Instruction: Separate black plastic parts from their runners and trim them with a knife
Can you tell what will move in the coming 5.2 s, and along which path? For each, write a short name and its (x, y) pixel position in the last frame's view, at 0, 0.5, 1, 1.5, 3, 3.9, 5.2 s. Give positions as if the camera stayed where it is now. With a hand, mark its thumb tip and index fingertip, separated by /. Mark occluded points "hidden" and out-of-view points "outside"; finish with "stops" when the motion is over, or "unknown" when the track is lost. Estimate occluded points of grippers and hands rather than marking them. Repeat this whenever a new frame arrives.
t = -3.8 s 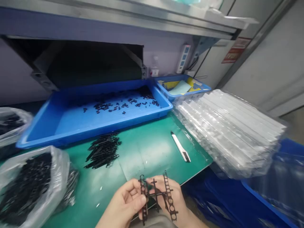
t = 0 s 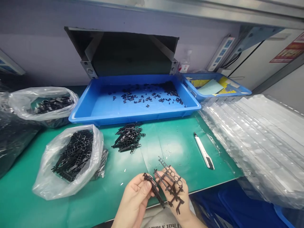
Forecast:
black plastic runner frame: (172, 188) (175, 185) (167, 199) (173, 187) (170, 196) (178, 192) (159, 197)
black plastic strip with rings: (154, 189) (140, 178) (143, 178) (133, 175) (134, 176) (138, 174) (140, 183)
black plastic strip with rings: (170, 173) (171, 168) (154, 181) (146, 178) (146, 176) (140, 173) (138, 173)
left hand: (153, 178)/(153, 182) (146, 171)/(143, 179) (155, 182)/(149, 183) (148, 170)/(141, 175) (147, 168)/(142, 173) (138, 163)/(141, 168) (138, 162)/(145, 160)
right hand: (164, 178)/(156, 176) (165, 175)/(157, 174) (159, 198)/(149, 204) (163, 178)/(155, 185) (163, 183)/(155, 180) (169, 178)/(164, 184) (153, 189)/(143, 174)

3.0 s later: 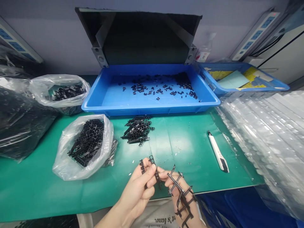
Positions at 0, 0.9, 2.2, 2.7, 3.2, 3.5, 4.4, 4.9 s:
black plastic runner frame: (181, 196) (189, 192) (168, 195) (169, 195) (170, 196) (169, 196) (175, 188) (184, 175)
black plastic strip with rings: (143, 170) (147, 167) (148, 176) (148, 178) (150, 177) (149, 178) hidden hidden
black plastic strip with rings: (155, 171) (149, 167) (146, 167) (147, 168) (146, 167) (146, 167) (135, 155) (129, 149)
left hand: (157, 164)/(150, 167) (147, 156)/(150, 162) (147, 155)/(155, 154) (148, 155)/(154, 156) (148, 156)/(154, 156) (147, 156)/(155, 155) (136, 136)/(138, 136) (136, 149)/(136, 148)
right hand: (173, 181)/(164, 176) (179, 176)/(173, 182) (162, 185)/(153, 169) unknown

